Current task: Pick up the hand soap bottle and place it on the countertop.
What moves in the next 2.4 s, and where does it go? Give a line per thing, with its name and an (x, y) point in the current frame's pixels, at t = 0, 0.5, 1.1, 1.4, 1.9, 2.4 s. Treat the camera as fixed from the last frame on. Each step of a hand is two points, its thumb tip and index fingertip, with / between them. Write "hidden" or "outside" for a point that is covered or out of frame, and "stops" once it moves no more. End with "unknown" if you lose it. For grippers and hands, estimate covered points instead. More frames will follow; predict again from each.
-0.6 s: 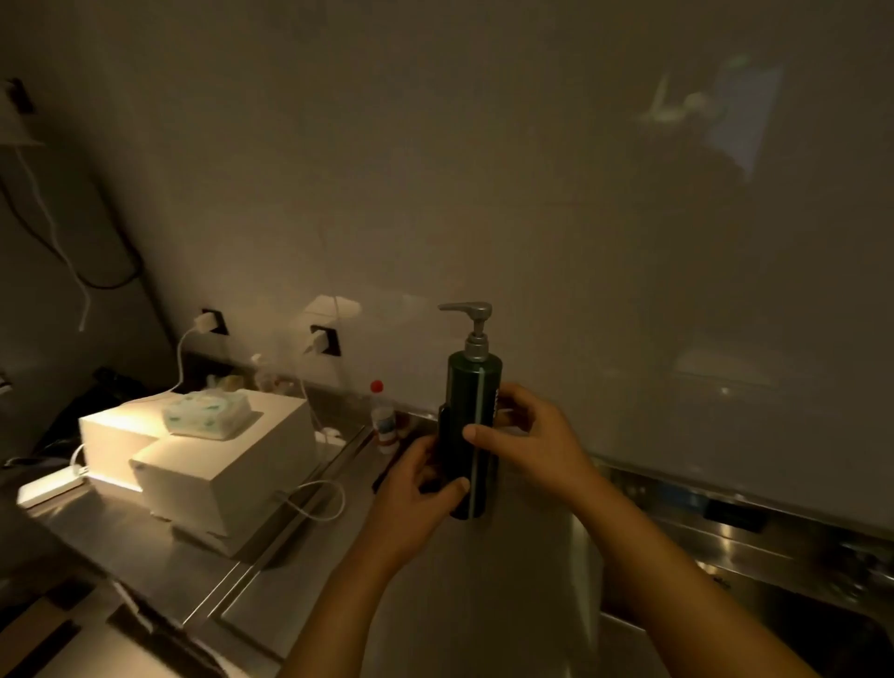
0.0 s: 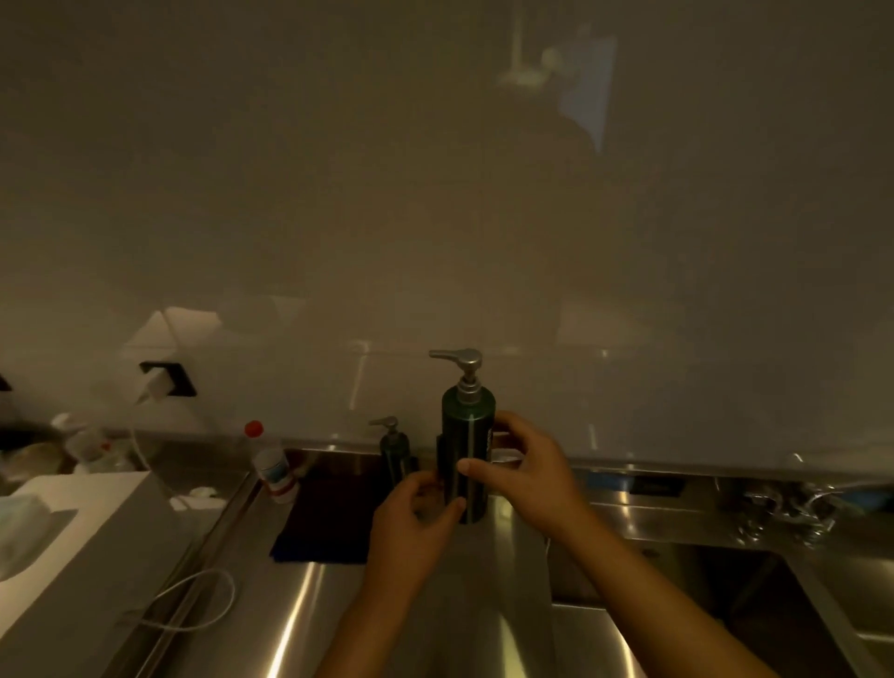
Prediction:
dark green pump soap bottle: (467, 439) (438, 440) (436, 457) stops
left hand: (462, 500)/(447, 474) (431, 495)/(428, 466) (437, 521)/(424, 480) stops
right hand: (463, 461)/(476, 414) (430, 456)/(446, 426) (429, 471)/(439, 444) stops

